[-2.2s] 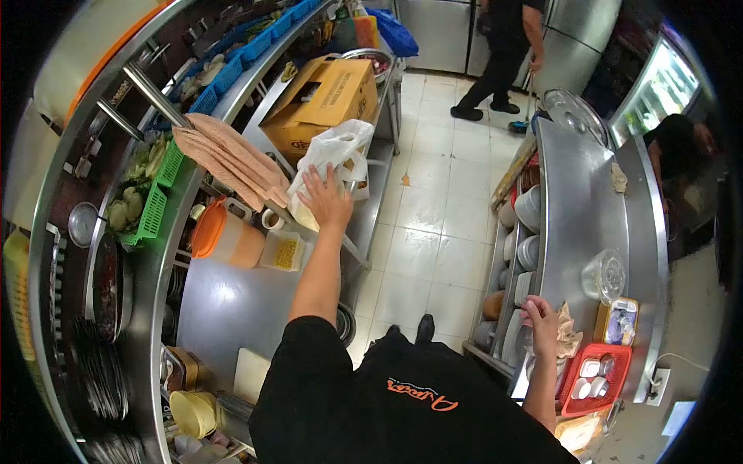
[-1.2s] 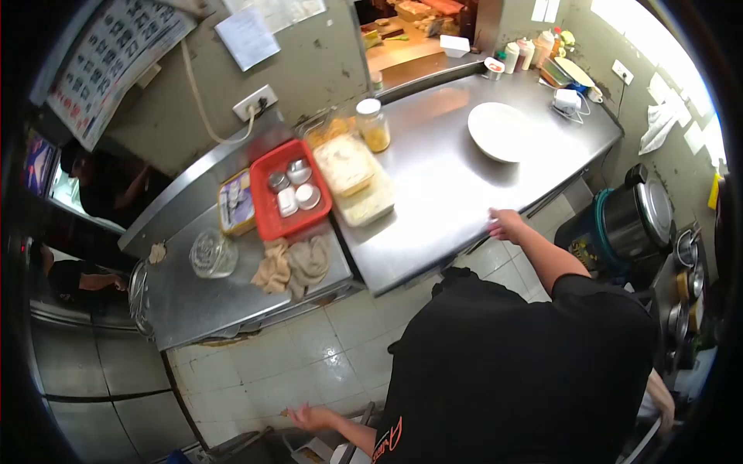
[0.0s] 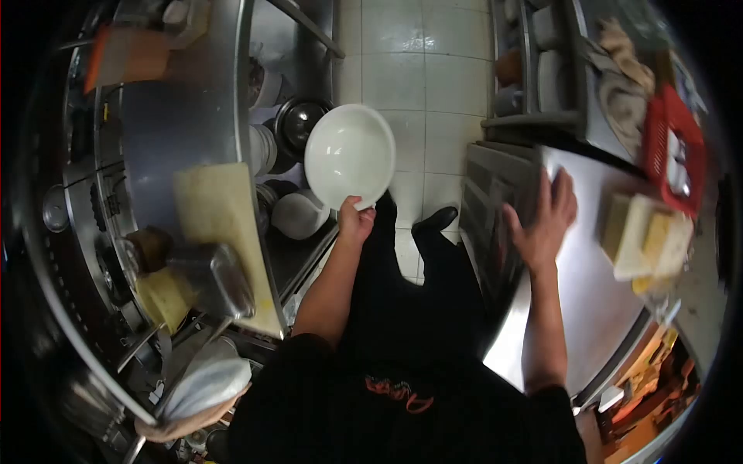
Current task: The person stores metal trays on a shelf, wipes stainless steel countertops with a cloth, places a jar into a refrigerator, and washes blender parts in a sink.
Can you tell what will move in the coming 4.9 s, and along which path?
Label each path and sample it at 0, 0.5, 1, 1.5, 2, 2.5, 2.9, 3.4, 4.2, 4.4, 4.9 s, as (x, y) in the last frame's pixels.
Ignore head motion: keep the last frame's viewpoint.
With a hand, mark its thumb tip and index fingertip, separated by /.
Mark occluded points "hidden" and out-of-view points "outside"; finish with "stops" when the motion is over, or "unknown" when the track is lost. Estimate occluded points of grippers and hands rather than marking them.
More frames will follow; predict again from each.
large white bowl: (349, 157) (239, 158) (248, 153) (248, 153) (248, 153) (248, 153) (248, 153) (248, 153) (248, 153) hidden hidden
white chopper motor with cord: (490, 446) (490, 446) (490, 446) (490, 446) (490, 446) (490, 446) (490, 446) (491, 438) (527, 443) (551, 434) hidden
left hand: (358, 198)/(361, 194) (250, 172)/(254, 166) (258, 133)/(263, 133) (399, 169)/(401, 182) (365, 134)/(358, 146) (507, 142)/(478, 151) (515, 411)/(511, 402) (495, 454)/(498, 429) (527, 448)/(543, 416) (538, 448)/(571, 396) unknown
right hand: (523, 207)/(549, 176) (504, 176)/(538, 150) (525, 205)/(544, 164) (516, 208)/(549, 169) (550, 233)/(553, 215) (454, 394)/(449, 391) (466, 458)/(466, 457) (498, 436)/(493, 429) outside/(543, 443) (512, 462)/(581, 439) unknown

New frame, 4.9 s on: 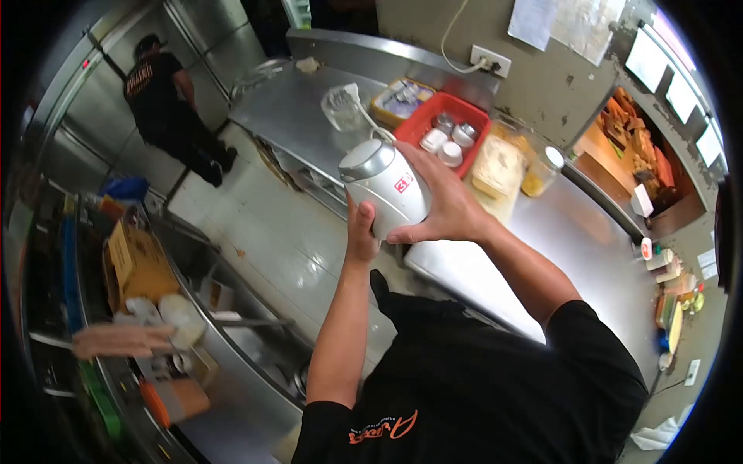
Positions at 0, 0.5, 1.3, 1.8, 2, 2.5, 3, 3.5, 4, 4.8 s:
white chopper motor with cord: (385, 188) (362, 132) (367, 126) stops
grey wiping cloth: (398, 187) (398, 187) (398, 187) (420, 152) (409, 168) (476, 323) (510, 414) (633, 421) (633, 388) (645, 369)
left hand: (364, 208)/(375, 179) (354, 123)/(354, 127) (341, 137)/(343, 127) (342, 169)/(355, 156) (349, 161)/(358, 151) (468, 310)/(477, 315) (561, 395)/(557, 394) (668, 327)/(663, 332) (675, 312)/(667, 312) (663, 314)/(659, 312)
right hand: (400, 238)/(408, 147) (353, 141)/(379, 119) (384, 133)/(393, 132) (422, 136)/(434, 138) (416, 146)/(427, 150) (500, 359)/(515, 361) (542, 421)/(550, 401) (648, 422)/(652, 410) (645, 367)/(649, 375) (653, 351)/(660, 349)

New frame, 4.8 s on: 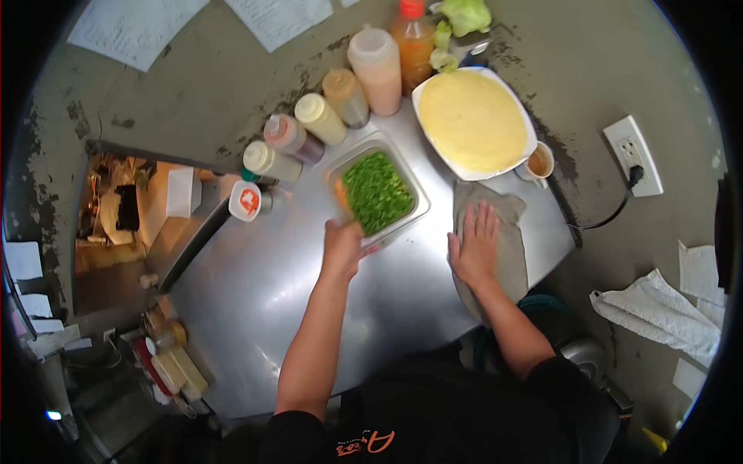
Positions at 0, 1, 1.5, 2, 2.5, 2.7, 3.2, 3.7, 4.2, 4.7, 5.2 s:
grey wiping cloth: (490, 241) (360, 206) (361, 270) (350, 311) (501, 205) (389, 251) (313, 401) (398, 296) (411, 341) (242, 265) (259, 403)
stacked clear containers of chopped green onion: (376, 191) (250, 320) (259, 301) (337, 205) (389, 157) stops
left hand: (362, 222)/(361, 218) (258, 356)/(254, 339) (259, 346)/(247, 315) (318, 250)/(317, 233) (346, 196)/(336, 199) (281, 337)/(275, 329) (324, 396)/(333, 385) (326, 394)/(334, 395) (331, 391)/(338, 388) (310, 403)/(314, 397) (348, 423)/(349, 422)
right hand: (455, 235)/(474, 207) (361, 190)/(349, 178) (357, 243)/(348, 239) (338, 283)/(332, 277) (487, 218)/(508, 197) (394, 274)/(392, 250) (335, 408)/(319, 406) (396, 293)/(399, 270) (425, 354)/(415, 339) (258, 265)/(245, 253) (267, 396)/(263, 396)

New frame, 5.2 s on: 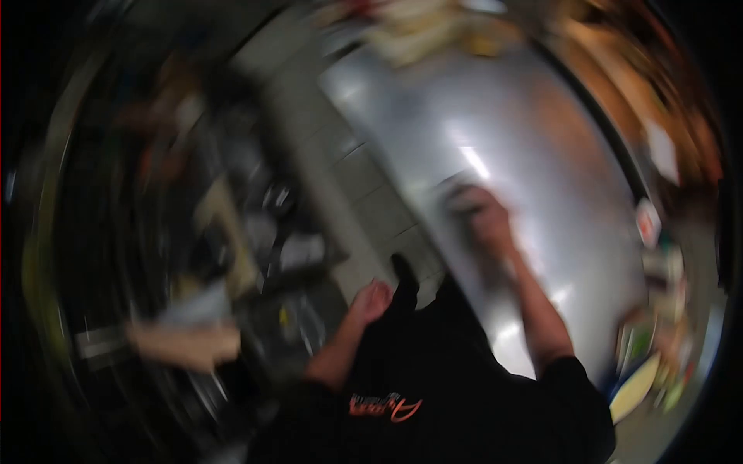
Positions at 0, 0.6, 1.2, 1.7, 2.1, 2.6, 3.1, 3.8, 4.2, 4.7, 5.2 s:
grey wiping cloth: (464, 200) (552, 175) (449, 128) (332, 61) (309, 58) (358, 78) (360, 79) (360, 79) (360, 79) (360, 79) hidden
glass jar with white lid and yellow contents: (476, 28) (476, 28) (476, 28) (476, 28) (476, 28) (476, 28) (477, 27) (486, 102) (467, 99) (388, 29) (275, 2)
stacked cream-colored food containers: (412, 29) (412, 29) (412, 29) (412, 29) (412, 29) (412, 29) (412, 29) (410, 17) (431, 14) outside hidden
left hand: (373, 279)/(380, 284) (225, 361)/(224, 366) (287, 196)/(299, 207) (266, 154)/(269, 160) (260, 106)/(267, 119) (268, 73)/(272, 81) (295, 40)/(305, 44) (395, 52)/(395, 67) (458, 50)/(463, 66) (346, 20)/(365, 35) (230, 2)/outside
right hand: (477, 214)/(470, 202) (554, 176)/(561, 158) (442, 141)/(456, 128) (336, 79)/(330, 69) (312, 64)/(309, 56) (370, 66)/(390, 72) outside (467, 45)/(492, 47) (444, 43)/(462, 41) outside outside

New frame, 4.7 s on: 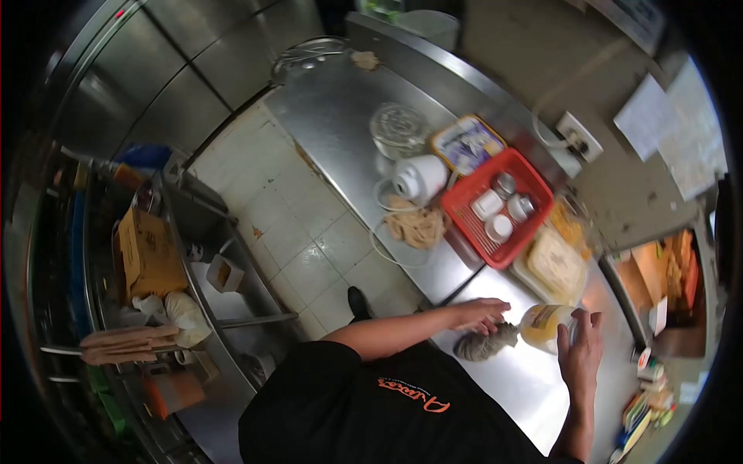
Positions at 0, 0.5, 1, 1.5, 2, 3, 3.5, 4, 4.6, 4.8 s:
glass jar with white lid and yellow contents: (549, 328) (335, 191) (241, 119) (205, 89) (243, 38) (252, 46) (272, 32) (272, 38) hidden hidden
stainless steel refrigerator door: hidden outside outside outside outside outside (313, 10) (309, 5) (281, 6) (281, 6)
left hand: (506, 306)/(508, 309) (266, 177)/(291, 175) (204, 114)/(207, 112) (181, 88)/(186, 90) (220, 36)/(233, 37) (251, 34)/(256, 38) (271, 25)/(279, 26) (269, 31)/(273, 32) (276, 42)/(283, 41) (278, 33)/(281, 35)
right hand: (565, 331)/(577, 316) (271, 161)/(287, 146) (221, 82)/(228, 85) (191, 64)/(194, 66) (228, 21)/(230, 18) (262, 18)/(264, 20) (319, 10)/(319, 13) (314, 10)/(315, 12) (267, 21)/(274, 23) (260, 28)/(265, 31)

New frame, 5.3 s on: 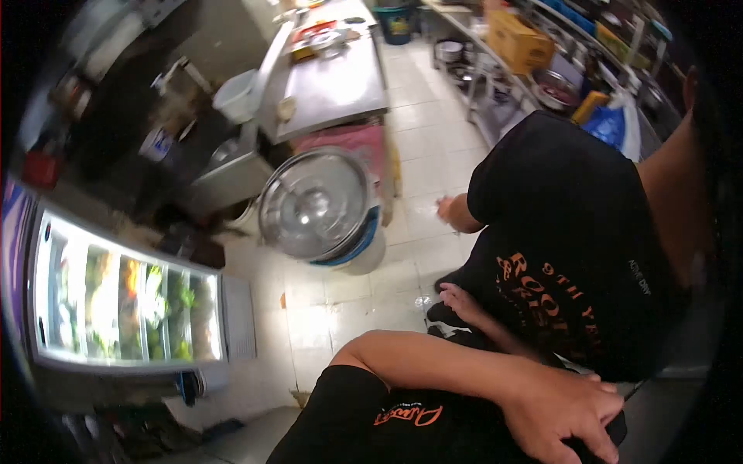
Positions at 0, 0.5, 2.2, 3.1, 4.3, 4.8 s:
shallow steel bowl: (285, 287) (285, 287) (285, 287) (285, 287) (275, 269) (185, 189)
left hand: outside/(597, 463) (576, 446)/(607, 436) (275, 368)/(282, 369) (255, 283)/(253, 285) (263, 273)/(262, 275) (172, 200)/(171, 201)
right hand: (442, 295)/(441, 288) (524, 297)/(527, 300) (341, 300)/(344, 298) (261, 292)/(276, 272) (257, 292)/(274, 275) (274, 273)/(284, 283)

